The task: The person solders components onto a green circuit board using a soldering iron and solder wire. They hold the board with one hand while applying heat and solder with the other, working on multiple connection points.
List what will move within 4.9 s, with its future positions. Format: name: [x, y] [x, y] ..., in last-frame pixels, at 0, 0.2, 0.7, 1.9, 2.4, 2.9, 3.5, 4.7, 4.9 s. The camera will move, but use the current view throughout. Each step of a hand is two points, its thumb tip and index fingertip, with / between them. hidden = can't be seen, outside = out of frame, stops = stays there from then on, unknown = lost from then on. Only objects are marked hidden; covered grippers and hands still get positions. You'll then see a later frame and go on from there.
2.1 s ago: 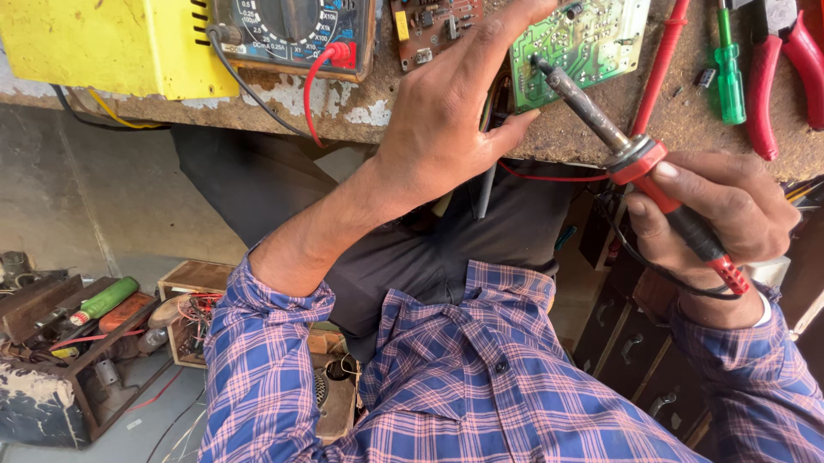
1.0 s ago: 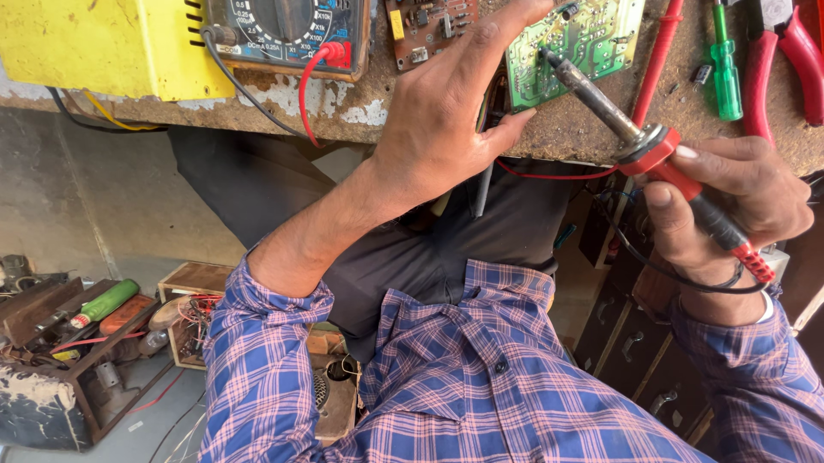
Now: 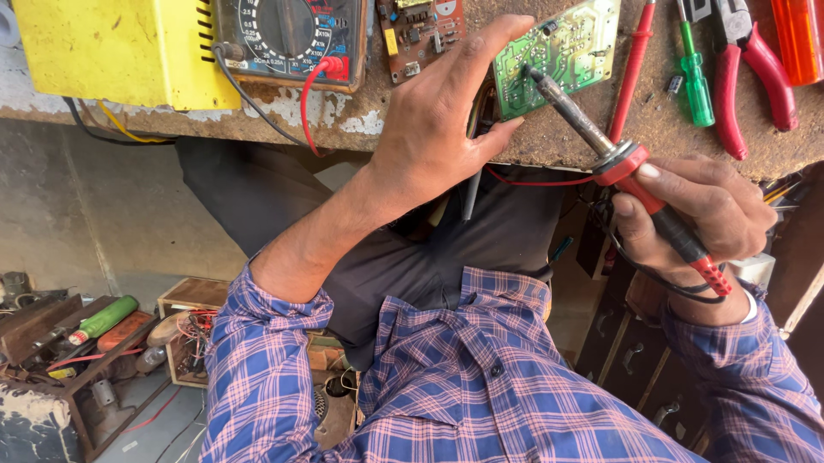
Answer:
green circuit board: [556, 57] [553, 58] [582, 55] [569, 58] [558, 56] [557, 62] stops
red and black soldering iron: [622, 165] [619, 165] outside hidden [634, 173] [612, 175] stops
left hand: [520, 123]/[511, 34] [518, 124]/[507, 36] [534, 118]/[548, 17] [528, 122]/[537, 21] [522, 129]/[518, 39] [524, 130]/[517, 48] [521, 132]/[518, 49] [522, 136]/[519, 45] [525, 135]/[524, 43]
right hand: [615, 192]/[647, 174] [613, 189]/[645, 173] outside outside [624, 206]/[659, 184] [603, 208]/[635, 182] [604, 211]/[633, 187] [611, 208]/[638, 185] [612, 207]/[638, 182]

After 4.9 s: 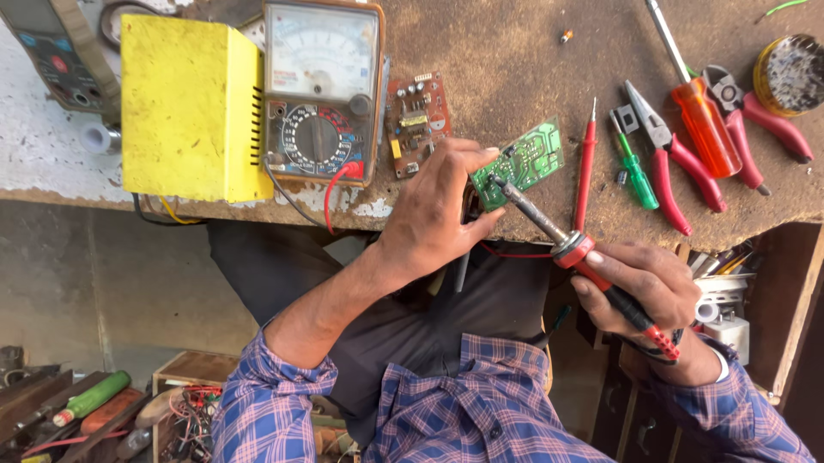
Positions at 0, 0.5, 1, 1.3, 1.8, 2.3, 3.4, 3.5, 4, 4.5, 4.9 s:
green circuit board: [518, 166] [518, 165] [519, 165] [519, 169] [518, 171] hidden [526, 175] [534, 171] [535, 174] [531, 173] [527, 163]
red and black soldering iron: [574, 251] [575, 249] [575, 252] [571, 256] [572, 260] [575, 262] [787, 190] outside outside outside [660, 233]
right hand: [576, 274]/[594, 254] [577, 273]/[594, 252] [577, 276]/[595, 254] [569, 279]/[588, 261] [573, 285]/[595, 267] [574, 287]/[596, 268] [792, 226]/[795, 204] outside outside outside [665, 258]/[691, 242]

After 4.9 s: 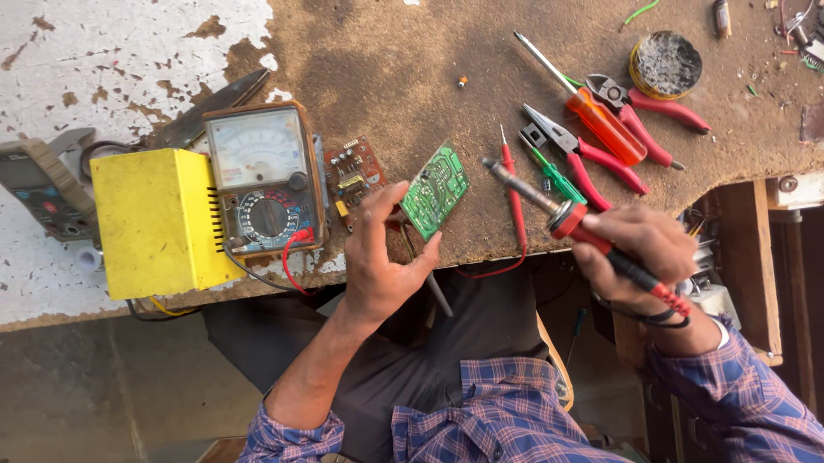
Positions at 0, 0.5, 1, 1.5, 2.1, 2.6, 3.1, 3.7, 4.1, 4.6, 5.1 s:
red and black soldering iron: [568, 220] [549, 235] [544, 214] [538, 216] [531, 224] [533, 224] [547, 218] stops
right hand: [579, 240]/[595, 221] [560, 254]/[575, 232] [550, 236]/[567, 215] [542, 240]/[562, 218] [536, 243]/[553, 223] [538, 244]/[556, 226] [549, 237]/[571, 221] [550, 235]/[573, 220] [550, 238]/[574, 220] stops

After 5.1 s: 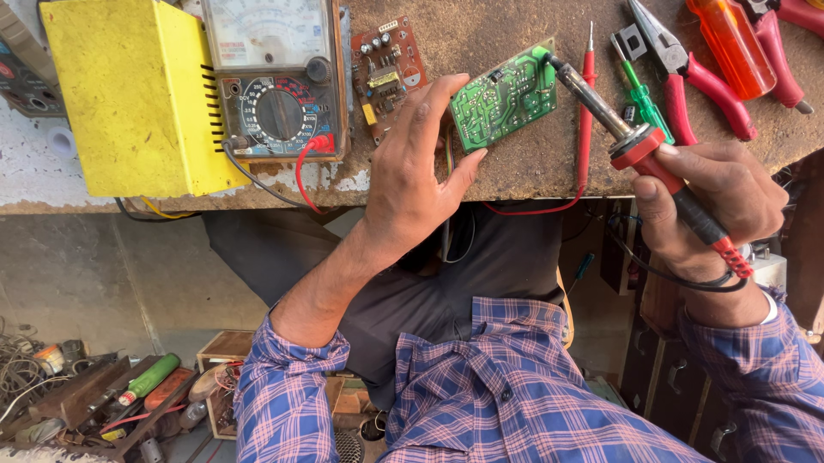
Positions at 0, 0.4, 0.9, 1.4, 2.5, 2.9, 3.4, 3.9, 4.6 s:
red and black soldering iron: [637, 148] [633, 149] [633, 154] [632, 151] [635, 154] [627, 161] [633, 157] stops
right hand: [636, 176]/[671, 163] [632, 177]/[665, 158] [630, 181]/[653, 163] [623, 176]/[652, 160] [632, 182]/[656, 163] [626, 186]/[650, 168] [629, 185]/[656, 168] [636, 184]/[663, 163] [635, 185]/[657, 164]

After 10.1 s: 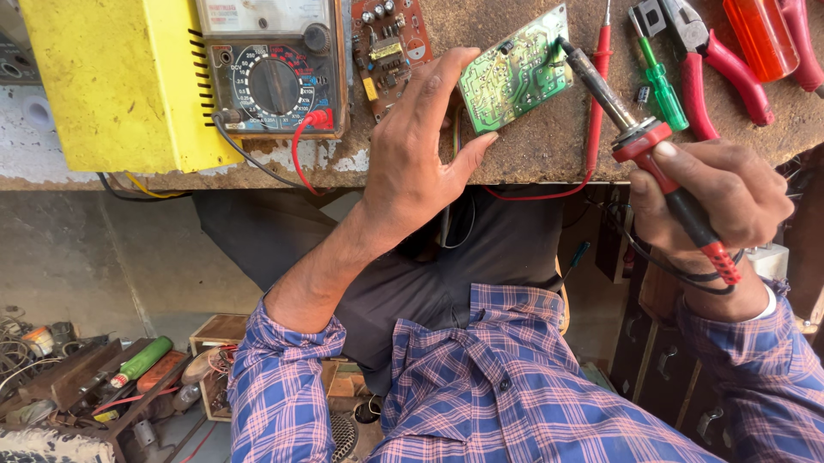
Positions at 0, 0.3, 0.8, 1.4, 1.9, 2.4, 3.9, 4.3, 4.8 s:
red and black soldering iron: [642, 141] [649, 129] [660, 138] [646, 139] [649, 134] [640, 148] [660, 142] [648, 142] [650, 142]
right hand: [634, 170]/[661, 155] [649, 162]/[678, 147] [657, 174]/[690, 150] [642, 169]/[674, 153] [657, 167]/[681, 148] [636, 171]/[669, 157] [660, 172]/[693, 152] [652, 175]/[680, 154] [651, 175]/[682, 154]

